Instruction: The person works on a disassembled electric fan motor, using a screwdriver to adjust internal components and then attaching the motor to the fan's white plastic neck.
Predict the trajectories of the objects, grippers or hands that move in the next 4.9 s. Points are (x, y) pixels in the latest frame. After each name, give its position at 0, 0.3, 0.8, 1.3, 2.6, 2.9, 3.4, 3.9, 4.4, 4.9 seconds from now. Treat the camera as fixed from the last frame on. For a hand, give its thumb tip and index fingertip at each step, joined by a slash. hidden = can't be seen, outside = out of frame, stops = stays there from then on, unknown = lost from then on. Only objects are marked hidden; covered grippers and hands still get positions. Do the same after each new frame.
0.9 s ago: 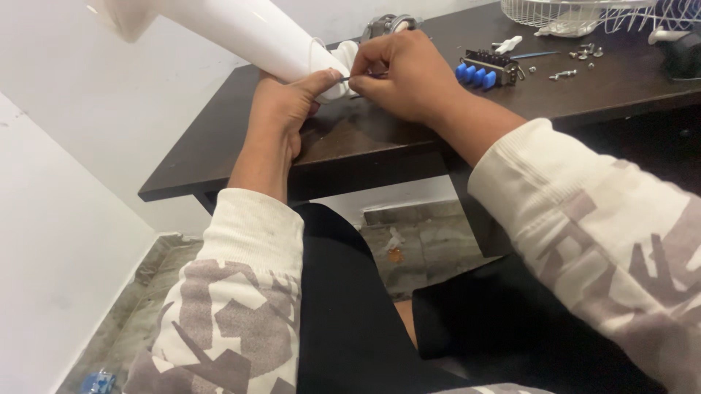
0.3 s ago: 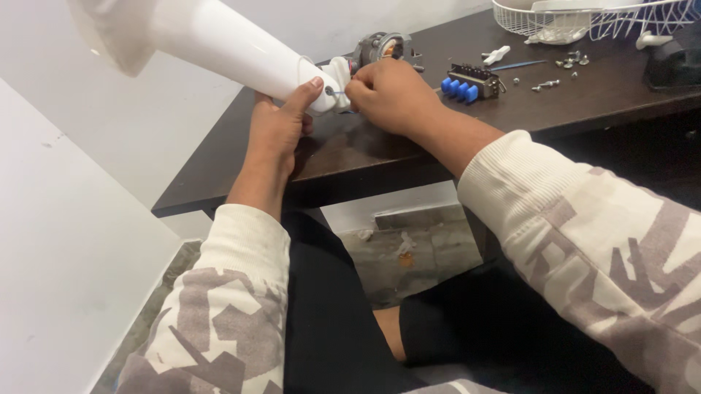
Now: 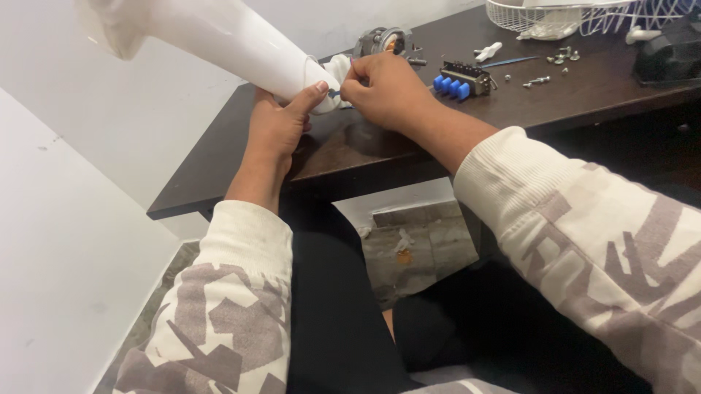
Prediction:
white plastic fan neck and stand: (225, 39) (220, 37) (229, 36) (241, 33) (241, 35) (244, 37) (242, 36) (243, 39) stops
thin metal screwdriver: (341, 93) (341, 91) (353, 87) (353, 88) (364, 86) (356, 92) (355, 93) (362, 88) (356, 92) (354, 92)
left hand: (323, 88)/(296, 74) (323, 87)/(296, 74) (329, 85)/(306, 73) (336, 81)/(306, 57) (336, 84)/(316, 76) (339, 84)/(321, 78) (337, 83)/(315, 74) (338, 84)/(317, 76) (339, 84)/(314, 73) (338, 85)/(312, 72)
right hand: (346, 85)/(352, 93) (349, 86)/(353, 89) (356, 91)/(354, 84) (363, 76)/(367, 93) (358, 91)/(358, 84) (361, 88)/(366, 84) (348, 82)/(367, 94) (354, 96)/(358, 87) (358, 82)/(374, 90) (355, 83)/(370, 89)

